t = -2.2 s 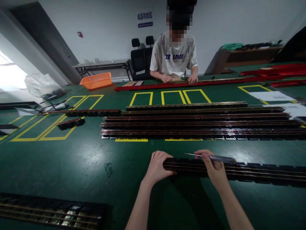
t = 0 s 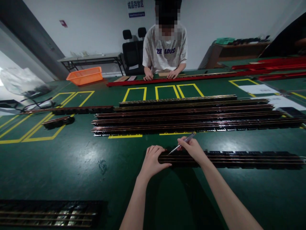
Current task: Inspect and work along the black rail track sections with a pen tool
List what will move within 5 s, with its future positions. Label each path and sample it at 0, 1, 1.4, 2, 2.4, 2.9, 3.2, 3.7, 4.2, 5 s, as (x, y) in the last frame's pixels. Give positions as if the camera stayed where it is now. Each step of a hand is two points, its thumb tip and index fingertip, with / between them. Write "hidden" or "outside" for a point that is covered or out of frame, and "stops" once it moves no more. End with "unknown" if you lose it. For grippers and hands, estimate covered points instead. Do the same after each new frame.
silver pen tool: (183, 143) (181, 143) (175, 143) (182, 143) (181, 145) (185, 144) (188, 144) stops
black rail track section: (227, 160) (226, 160) (220, 160) stops
left hand: (170, 165)/(167, 152) (169, 164)/(164, 152) (161, 161)/(160, 153) (163, 162)/(161, 153) (164, 161)/(163, 151) stops
right hand: (177, 139)/(179, 145) (174, 139)/(177, 145) (169, 139)/(172, 145) (175, 139)/(178, 144) (175, 143)/(176, 146) (180, 138)/(181, 146) (182, 137)/(185, 146) stops

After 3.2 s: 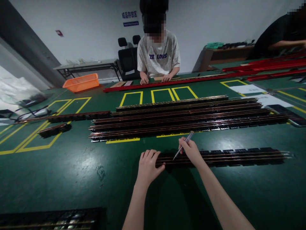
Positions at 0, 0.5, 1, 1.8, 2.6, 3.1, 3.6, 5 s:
silver pen tool: (184, 144) (183, 144) (184, 144) (184, 144) (183, 143) (178, 145) (181, 146) (184, 147)
left hand: (161, 162)/(160, 153) (161, 162)/(161, 153) (161, 162)/(161, 153) (161, 162)/(161, 153) (171, 163)/(166, 153) stops
right hand: (178, 138)/(181, 147) (176, 140)/(179, 147) (177, 139)/(180, 147) (178, 140)/(181, 146) (177, 138)/(179, 145) (172, 140)/(174, 147) (173, 145)/(175, 149) (177, 144)/(179, 150)

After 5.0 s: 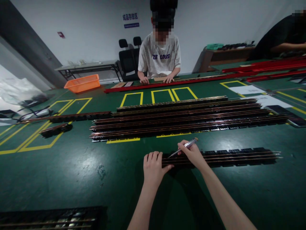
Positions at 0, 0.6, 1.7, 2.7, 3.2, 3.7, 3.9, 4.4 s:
silver pen tool: (184, 147) (185, 147) (189, 145) (191, 145) (192, 144) (192, 145) (191, 144) (187, 145)
right hand: (177, 143)/(179, 150) (179, 142)/(181, 150) (183, 140)/(185, 149) (186, 139)/(188, 148) (187, 138)/(188, 147) (186, 139)/(188, 148) (186, 139)/(188, 148) (182, 139)/(184, 148)

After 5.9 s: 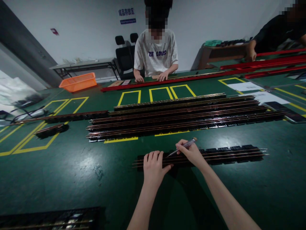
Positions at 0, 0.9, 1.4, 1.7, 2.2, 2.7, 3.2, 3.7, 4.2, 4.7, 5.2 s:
silver pen tool: (183, 147) (187, 146) (188, 145) (190, 145) (193, 144) (194, 144) (193, 144) (194, 144) (194, 144) (191, 145) (183, 146)
black rail track section: (200, 157) (200, 157) (200, 157) (200, 157) (200, 158) (200, 157) (200, 157) (200, 158) (199, 158) (196, 158) (190, 159)
right hand: (175, 144)/(178, 150) (180, 140)/(183, 149) (182, 138)/(183, 148) (184, 138)/(185, 147) (187, 137)/(189, 147) (188, 137)/(191, 146) (188, 136)/(189, 146) (189, 136)/(190, 146) (189, 136)/(190, 146) (186, 137)/(187, 147) (179, 139)/(179, 149)

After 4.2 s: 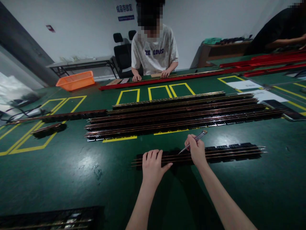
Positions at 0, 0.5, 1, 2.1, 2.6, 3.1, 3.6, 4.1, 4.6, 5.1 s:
silver pen tool: (193, 142) (190, 143) (182, 144) (184, 146) (183, 144) (183, 144) (183, 143) (185, 143) (188, 142) (190, 141)
black rail track section: (198, 156) (195, 156) (189, 158) stops
right hand: (188, 135)/(188, 144) (185, 135)/(186, 145) (178, 137)/(178, 147) (176, 141)/(178, 148) (176, 140)/(179, 147) (176, 141)/(178, 146) (176, 139)/(178, 146) (178, 138)/(181, 145) (182, 136)/(184, 144) (185, 134)/(186, 142)

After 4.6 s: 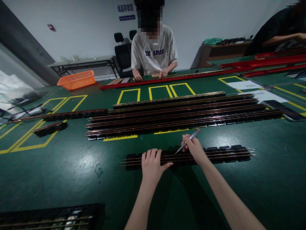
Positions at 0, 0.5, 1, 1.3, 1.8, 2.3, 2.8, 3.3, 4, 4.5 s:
silver pen tool: (188, 141) (190, 141) (192, 141) (192, 141) (190, 141) (181, 142) (177, 143) (181, 146) (184, 146) (185, 144)
black rail track section: (188, 157) (188, 157) (188, 157) (188, 157) (184, 157) (175, 158) (171, 158) stops
right hand: (182, 135)/(184, 143) (185, 134)/(186, 141) (185, 133)/(188, 140) (185, 133)/(188, 141) (184, 134)/(186, 141) (174, 135)/(177, 143) (171, 137)/(174, 146) (173, 147)/(175, 150) (177, 145)/(179, 147) (178, 139)/(181, 146)

